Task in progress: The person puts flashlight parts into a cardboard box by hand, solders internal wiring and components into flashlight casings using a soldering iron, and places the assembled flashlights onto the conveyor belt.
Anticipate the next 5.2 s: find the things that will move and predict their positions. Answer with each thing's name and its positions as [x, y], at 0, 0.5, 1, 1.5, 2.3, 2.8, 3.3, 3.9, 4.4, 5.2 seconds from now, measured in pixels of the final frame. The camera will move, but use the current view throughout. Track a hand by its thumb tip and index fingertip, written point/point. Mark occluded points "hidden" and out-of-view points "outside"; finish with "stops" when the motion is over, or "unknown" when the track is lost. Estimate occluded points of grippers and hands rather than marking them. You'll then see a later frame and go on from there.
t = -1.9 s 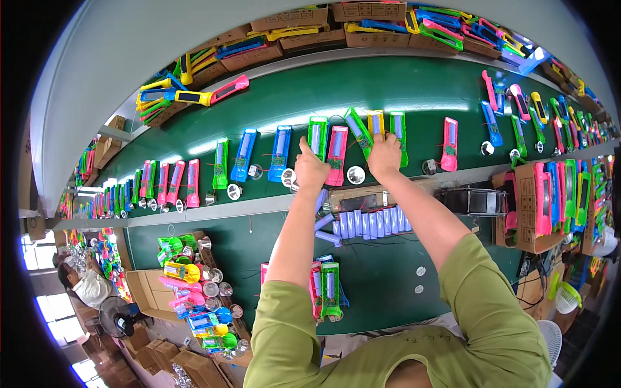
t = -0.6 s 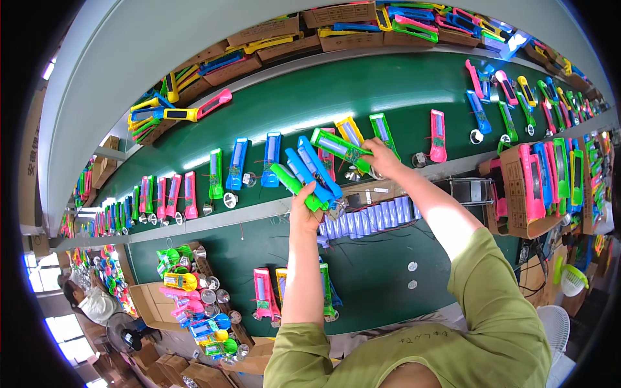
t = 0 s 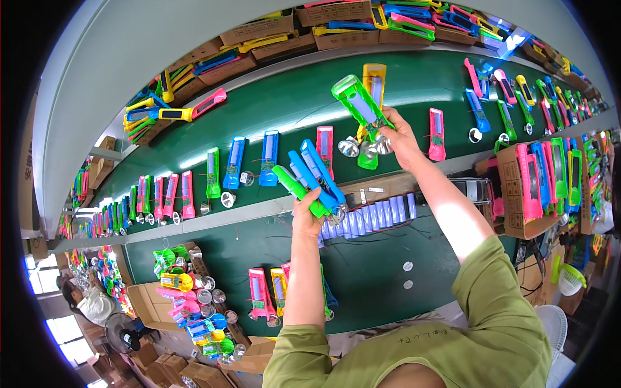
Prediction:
bunch of green and blue flashlight casings: [308, 179] [310, 175] [284, 189] [229, 229] [239, 288] [226, 323] [277, 370] [384, 339] [403, 303] [388, 292]
bunch of green and yellow flashlight casings: [364, 107] [365, 106] [290, 178] [235, 230] [242, 291] [230, 328] [278, 368] [386, 330] [410, 301] [410, 286]
shallow cardboard box: hidden hidden hidden hidden hidden [289, 113] [361, 239] [434, 255] [430, 263] [430, 263]
left hand: [319, 189]/[316, 177] [323, 186]/[319, 171] [284, 202]/[295, 178] [225, 258]/[233, 215] [237, 312]/[243, 269] [214, 349]/[211, 299] outside/[251, 345] [358, 339]/[373, 304] [408, 293]/[394, 276] [227, 273]/[212, 270]
right hand: [377, 130]/[372, 119] [383, 120]/[375, 117] [323, 213]/[314, 185] [257, 75]/[256, 61] [344, 20]/[347, 7] [411, 181]/[418, 175] [476, 302]/[478, 305] [503, 299]/[505, 296] [410, 298]/[401, 275] [397, 320]/[404, 294]

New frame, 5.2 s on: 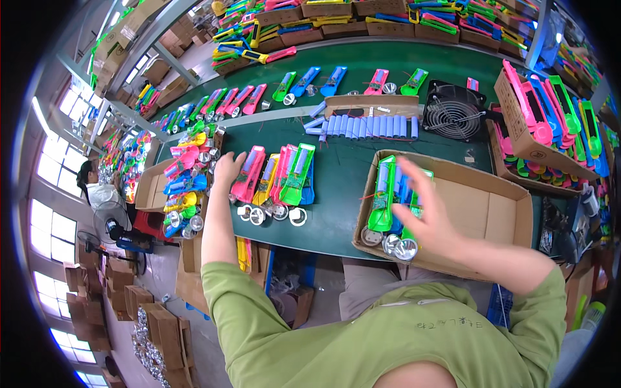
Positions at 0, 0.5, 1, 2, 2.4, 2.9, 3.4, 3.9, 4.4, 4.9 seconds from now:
shallow cardboard box: [444, 215] [444, 215] [444, 215] [444, 215] [444, 215] [435, 211] [327, 188] [283, 175] stops
bunch of pink, yellow and green flashlight casings: [276, 177] [286, 181] [291, 178] [419, 201] [432, 204] [275, 174] stops
left hand: [244, 154]/[232, 154] [270, 176]/[267, 185] [278, 178]/[280, 175] [439, 205]/[437, 193] [437, 209]/[439, 171] [405, 288]/[411, 287] [360, 308]/[363, 305] outside [429, 218]/[425, 225] [413, 233]/[404, 233]
right hand: [394, 210]/[406, 164] [291, 179]/[324, 176] [293, 172]/[313, 171] [453, 216]/[453, 209] [465, 225]/[461, 211] [507, 262]/[512, 242] [399, 219]/[405, 197] [329, 186]/[341, 168] [498, 225]/[496, 218] [545, 239]/[549, 242]

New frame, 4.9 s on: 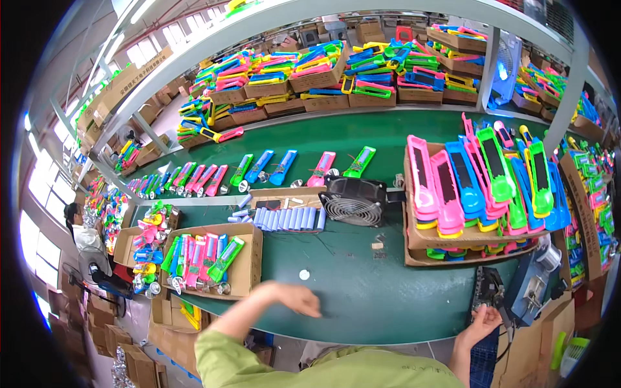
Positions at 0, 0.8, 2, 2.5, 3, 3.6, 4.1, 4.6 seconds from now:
soldering iron: [488, 296] [515, 318] [514, 323] [539, 325] [521, 167] [431, 317] [379, 328] [388, 313]
blue flashlight casing with battery: [258, 167] [258, 167] [271, 163] [244, 157] [330, 318] [329, 321] stops
green flashlight cover with solar panel: [495, 165] [495, 165] [495, 165] [495, 165] [494, 155] [402, 300] [353, 309] [354, 311]
left hand: [317, 313]/[312, 312] [338, 147]/[332, 147] [282, 156]/[276, 148] [242, 149]/[233, 139] [314, 305]/[306, 302] [353, 329]/[358, 327] [322, 299]/[323, 296] [330, 303]/[330, 304]
right hand: [485, 307]/[491, 307] [511, 316]/[515, 314] [508, 315]/[514, 311] [534, 306]/[541, 300] [518, 160]/[518, 145] [426, 313]/[433, 305] [371, 327]/[376, 317] [376, 312]/[377, 308]

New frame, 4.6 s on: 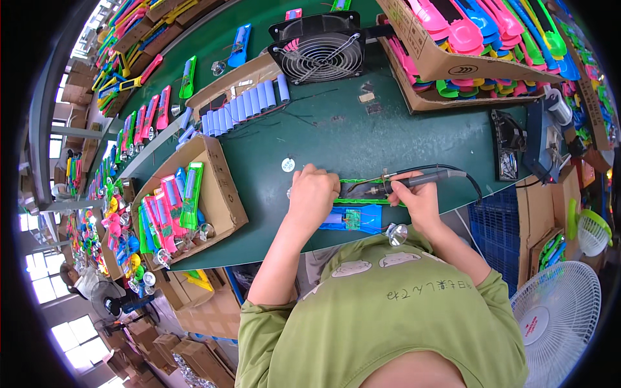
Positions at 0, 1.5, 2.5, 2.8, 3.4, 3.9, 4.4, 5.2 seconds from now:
soldering iron: [408, 181] [421, 192] [410, 191] [437, 199] [427, 176] [428, 184] [379, 205] [410, 210]
blue flashlight casing with battery: [347, 218] [347, 218] [347, 218] [347, 218] [347, 218] [347, 218] [347, 218] [351, 203]
green flashlight cover with solar panel: [364, 191] [370, 191] [356, 190] [347, 192] [347, 190] [347, 189] [346, 188] [351, 173]
left hand: [332, 191]/[331, 193] [331, 191]/[330, 193] [365, 206]/[366, 203] [353, 194]/[354, 193] [352, 193]/[352, 193] [350, 191]/[351, 190] [351, 195]/[350, 191] [354, 213]/[352, 208]
right hand: [393, 184]/[391, 179] [409, 204]/[418, 177] [397, 199]/[406, 172] [414, 203]/[418, 186] [406, 183]/[406, 175] [415, 190]/[416, 181] [372, 234]/[380, 192] [395, 218]/[401, 196]

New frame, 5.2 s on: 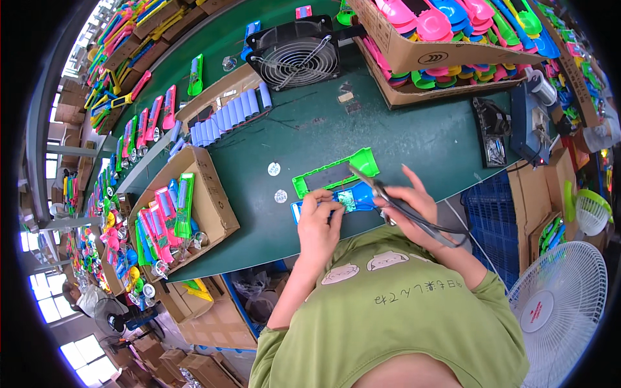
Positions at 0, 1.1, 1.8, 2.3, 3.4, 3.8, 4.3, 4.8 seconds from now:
soldering iron: [396, 204] [416, 208] [424, 207] [421, 207] [413, 204] [432, 203] [458, 184] [462, 164]
green flashlight cover with solar panel: [336, 174] [336, 174] [336, 174] [336, 174] [336, 174] [336, 174] [335, 171] [332, 191]
left hand: [342, 212]/[339, 207] [340, 209]/[337, 208] [311, 237]/[318, 226] [334, 220]/[337, 210] [337, 213]/[340, 208] [340, 213]/[343, 207] [299, 179]/[301, 164] [321, 224]/[306, 214]
right hand: [382, 214]/[385, 190] [401, 209]/[403, 200] [411, 207]/[412, 198] [406, 208]/[406, 202] [398, 205]/[399, 199] [416, 203]/[420, 192] [449, 183]/[454, 170] [457, 160]/[462, 150]

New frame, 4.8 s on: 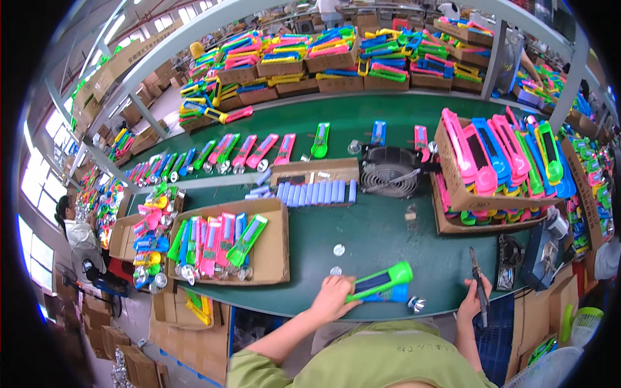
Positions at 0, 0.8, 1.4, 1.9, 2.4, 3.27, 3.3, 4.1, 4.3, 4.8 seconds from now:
soldering iron: [478, 286] [474, 295] [481, 300] [523, 159] [539, 163] [433, 291] [428, 294] [427, 279] [425, 279] [435, 284]
blue flashlight casing with battery: [380, 292] [319, 129] [339, 136] stops
green flashlight cover with solar panel: [376, 281] [310, 130] [331, 133] stops
pink flashlight casing with battery: [284, 150] [284, 150] [289, 129] [360, 289] [368, 300] [372, 300] [373, 299] [369, 303] stops
green flashlight cover with solar panel: hidden hidden [530, 169] [529, 158] [528, 147] [402, 270] [400, 278] [392, 283] stops
left hand: [358, 303]/[352, 291] [313, 147]/[299, 140] [287, 122]/[284, 99] [345, 281]/[338, 274] [388, 308]/[395, 299] [364, 291]/[366, 287] [364, 291]/[366, 286] [368, 274]/[368, 276] stops
right hand: [475, 282]/[481, 275] [471, 294]/[479, 287] [476, 291]/[486, 286] [514, 163]/[523, 143] [532, 159]/[540, 145] [438, 293]/[437, 281] [427, 303]/[424, 289] [417, 279]/[416, 275] [415, 278]/[414, 275] [425, 283]/[425, 277]

